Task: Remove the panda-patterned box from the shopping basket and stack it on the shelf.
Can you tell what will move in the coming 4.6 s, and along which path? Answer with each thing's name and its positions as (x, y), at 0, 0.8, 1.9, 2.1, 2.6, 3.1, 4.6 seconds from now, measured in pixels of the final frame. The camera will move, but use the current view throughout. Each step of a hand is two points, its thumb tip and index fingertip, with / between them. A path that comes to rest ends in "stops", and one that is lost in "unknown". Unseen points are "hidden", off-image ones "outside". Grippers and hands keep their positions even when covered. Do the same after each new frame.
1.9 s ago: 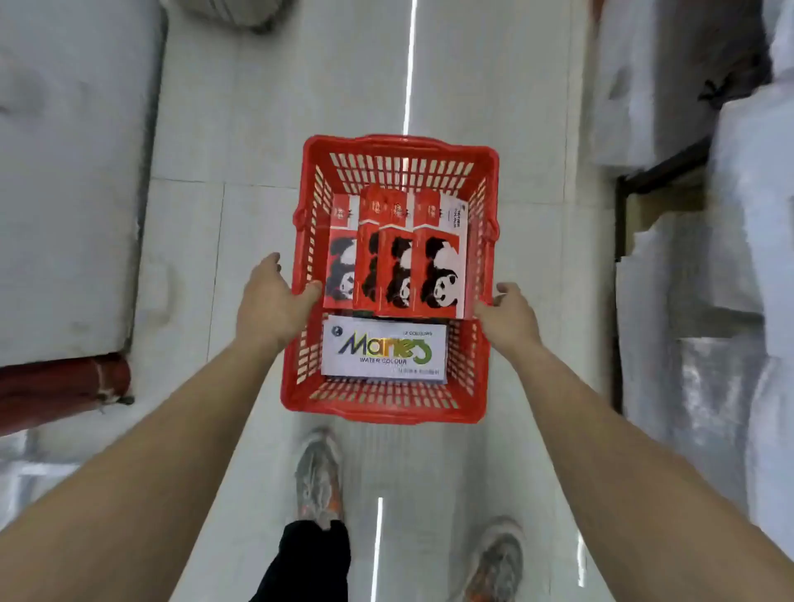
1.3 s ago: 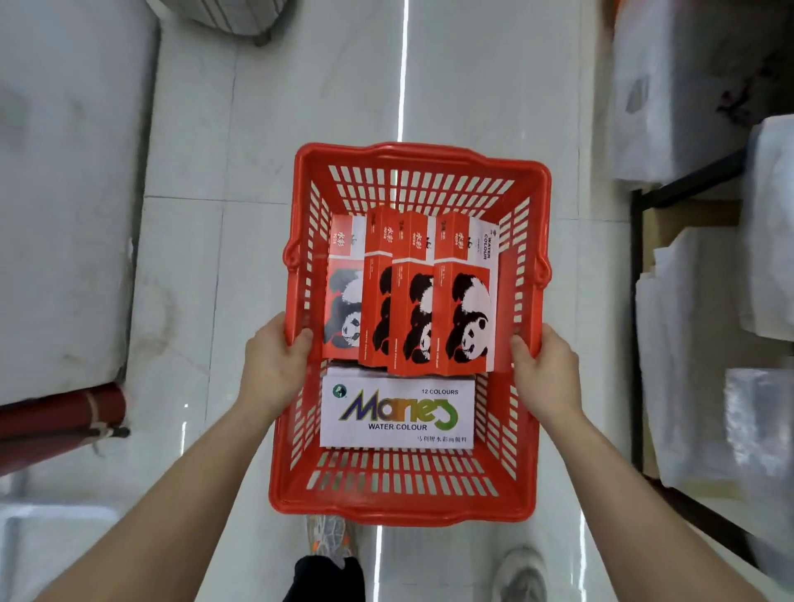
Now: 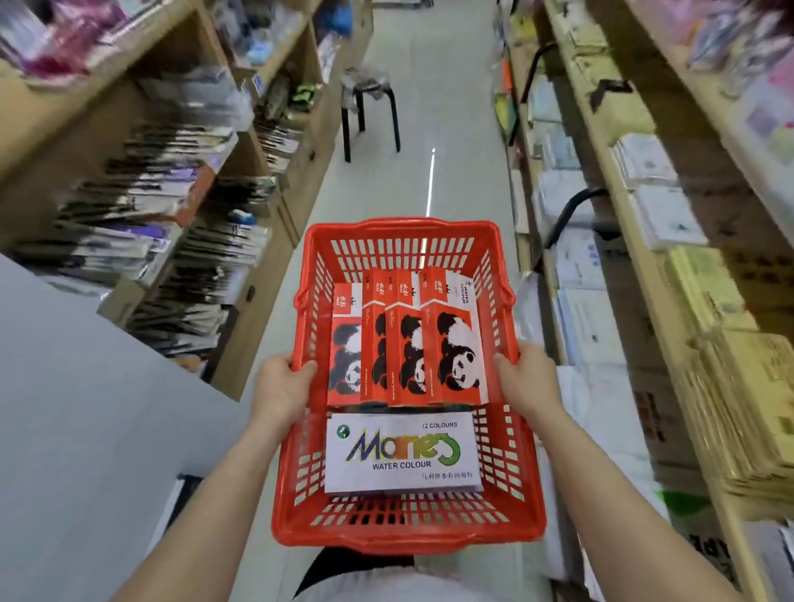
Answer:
red plastic shopping basket: (406, 382) (385, 101) outside outside (358, 25) stops
red and white panda paint boxes: (439, 339) (404, 81) outside outside (366, 19) (364, 25) (328, 1)
red and white panda paint boxes: (359, 340) (359, 76) outside outside (345, 13) (344, 18) (349, 34)
bunch of boxes topped by white Marie's watercolor box: (402, 451) (382, 128) (376, 9) (373, 9) (356, 41) (354, 47) (352, 50)
left hand: (312, 361)/(318, 369) (334, 88)/(338, 90) outside outside (332, 22)/(333, 25) (333, 25)/(330, 26) (328, 3)/(314, 4)
right hand: (496, 355)/(488, 354) (434, 86)/(432, 83) outside outside (381, 20)/(381, 23) (380, 27)/(383, 31) (352, 41)/(358, 44)

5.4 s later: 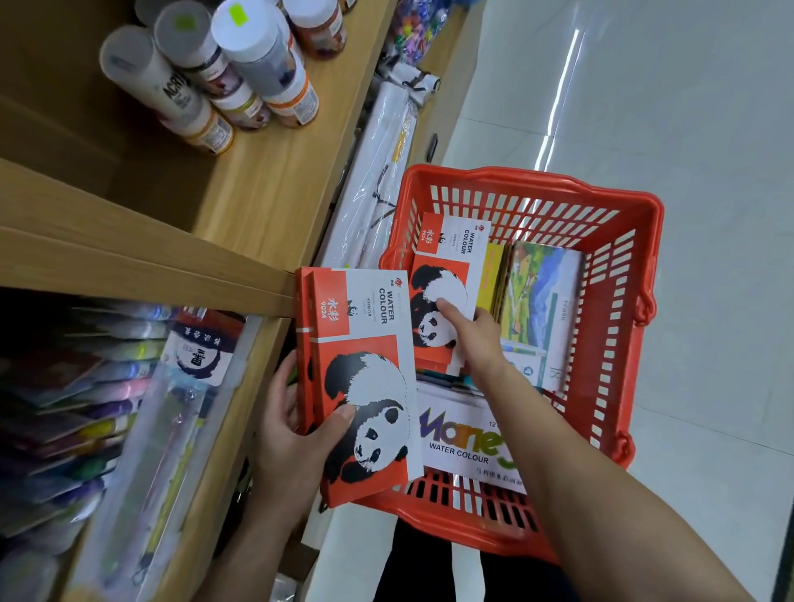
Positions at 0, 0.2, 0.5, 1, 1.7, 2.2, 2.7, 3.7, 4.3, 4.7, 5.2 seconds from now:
red and white panda paint boxes: (360, 382) (362, 384) (366, 387) (366, 396) outside outside outside outside outside outside outside
red and white panda paint boxes: (442, 293) (440, 294) (443, 295) (540, 309) hidden hidden hidden hidden hidden hidden hidden
left hand: (348, 413)/(305, 351) (351, 416)/(307, 355) (360, 419)/(312, 359) (359, 454)/(303, 392) unknown
right hand: (438, 299)/(450, 309) (432, 305)/(451, 309) (434, 304)/(454, 304) (529, 333)/(552, 316) unknown

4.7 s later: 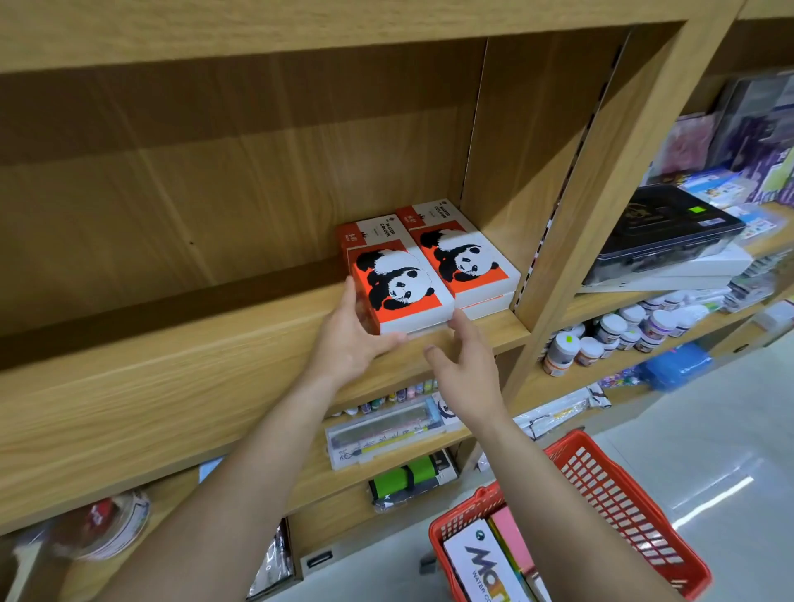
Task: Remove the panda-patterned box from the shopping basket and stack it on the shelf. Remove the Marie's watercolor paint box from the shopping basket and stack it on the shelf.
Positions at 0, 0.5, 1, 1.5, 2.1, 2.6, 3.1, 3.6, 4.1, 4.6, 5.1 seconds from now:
red and white panda paint boxes: (392, 273) (366, 284) (363, 291) (445, 229) (468, 228) (464, 226) (459, 220) (452, 230) stops
bunch of boxes topped by white Marie's watercolor box: (484, 566) (484, 566) (484, 566) (484, 566) (484, 566) (484, 566) (484, 566) (484, 566) (484, 566) (484, 566) (495, 585)
left hand: (411, 339)/(367, 276) (359, 347)/(330, 292) (342, 315)/(349, 309) (433, 257)/(435, 243) (491, 290)/(449, 247) (479, 291)/(448, 248) (450, 262)/(430, 227) (437, 297)/(438, 268) (477, 535)/(480, 509) (469, 509)/(482, 483) (466, 506)/(481, 480)
right hand: (430, 341)/(452, 305) (415, 355)/(420, 326) (375, 306)/(382, 313) (469, 241)/(459, 246) (516, 300)/(535, 270) (485, 300)/(509, 259) (490, 295)/(509, 243) (469, 314)/(503, 256) (577, 582)/(590, 587) (491, 572)/(510, 575) (490, 580)/(509, 578)

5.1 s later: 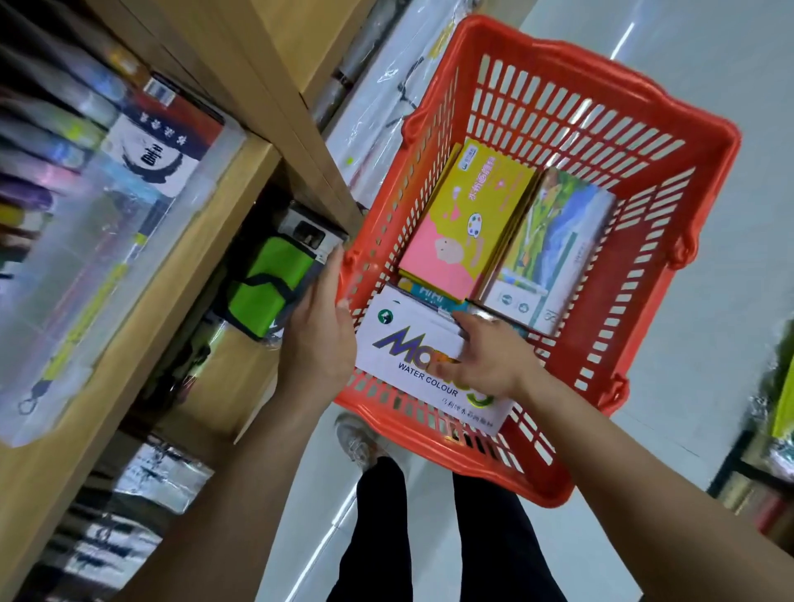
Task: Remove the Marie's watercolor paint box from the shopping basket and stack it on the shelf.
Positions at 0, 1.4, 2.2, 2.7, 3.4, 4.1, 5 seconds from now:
bunch of boxes topped by white Marie's watercolor box: (434, 360) (778, 215) outside hidden hidden hidden hidden
blue paint box with building picture: hidden (463, 348) (462, 356) (443, 310) hidden hidden hidden
left hand: (338, 299)/(336, 245) (426, 321)/(420, 283) (427, 344)/(434, 323) (395, 349)/(359, 313) unknown
right hand: (423, 363)/(453, 321) (638, 258)/(637, 238) (681, 297)/(657, 296) outside unknown

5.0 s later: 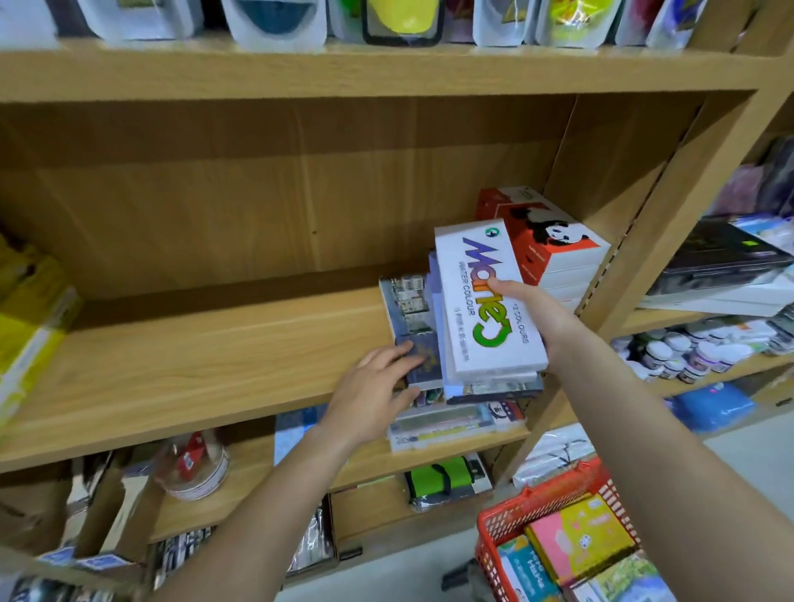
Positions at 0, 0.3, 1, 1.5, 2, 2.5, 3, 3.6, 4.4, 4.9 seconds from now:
bunch of boxes topped by white Marie's watercolor box: (488, 302) (536, 344) (522, 337) (455, 304) (447, 311) (469, 270) (481, 256) (483, 256) (485, 257) hidden
blue paint box with building picture: (414, 335) (421, 335) (411, 348) (399, 360) (413, 372) (455, 322) (472, 306) (472, 306) (477, 311) hidden
left hand: (420, 387)/(422, 352) (443, 386)/(432, 336) (389, 382)/(388, 358) (392, 382)/(383, 354) (437, 409)/(396, 344) (474, 349)/(429, 303) (483, 327)/(448, 288) (484, 333)/(455, 291) (540, 482)/(535, 461) (572, 550)/(573, 531)
right hand: (482, 291)/(478, 297) (557, 316)/(541, 318) (527, 325)/(505, 332) (454, 289)/(442, 299) (454, 290)/(445, 319) (529, 310)/(511, 308) (516, 340)/(525, 300) (518, 312)/(532, 319) (650, 508)/(663, 513) (611, 598)/outside

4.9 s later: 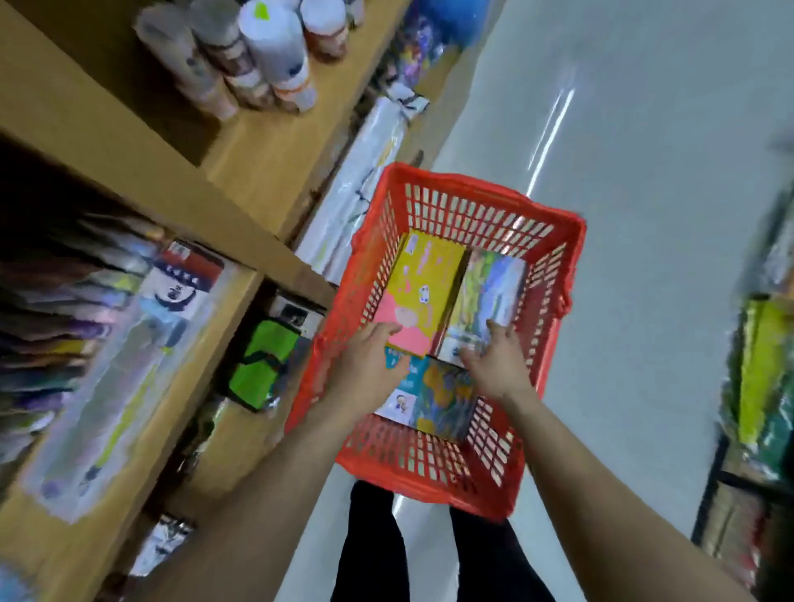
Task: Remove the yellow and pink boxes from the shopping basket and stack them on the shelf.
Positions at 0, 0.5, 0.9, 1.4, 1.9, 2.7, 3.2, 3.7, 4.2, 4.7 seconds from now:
yellow and pink paint box: (419, 292) (419, 292) (424, 296) (415, 296) (299, 314) (310, 325) (323, 325) (334, 309) (292, 290) outside
yellow and pink paint box: hidden hidden hidden hidden (416, 287) (416, 296) (418, 298) (411, 300) (437, 277) (346, 443)
left hand: (404, 360)/(396, 332) (409, 340)/(374, 307) (416, 331)/(380, 301) (397, 324)/(385, 311) (270, 360)/(258, 334) (300, 373)/(277, 344) (300, 372)/(283, 341) (298, 355)/(284, 333) (238, 379)/(214, 344) unknown
right hand: (467, 353)/(490, 332) (454, 347)/(475, 328) (450, 349)/(474, 328) (451, 352)/(474, 328) (402, 305)/(418, 285) (389, 279)/(428, 246) (397, 257)/(428, 247) (398, 256)/(422, 248) (479, 228)/(489, 223) (396, 232)/(439, 276)

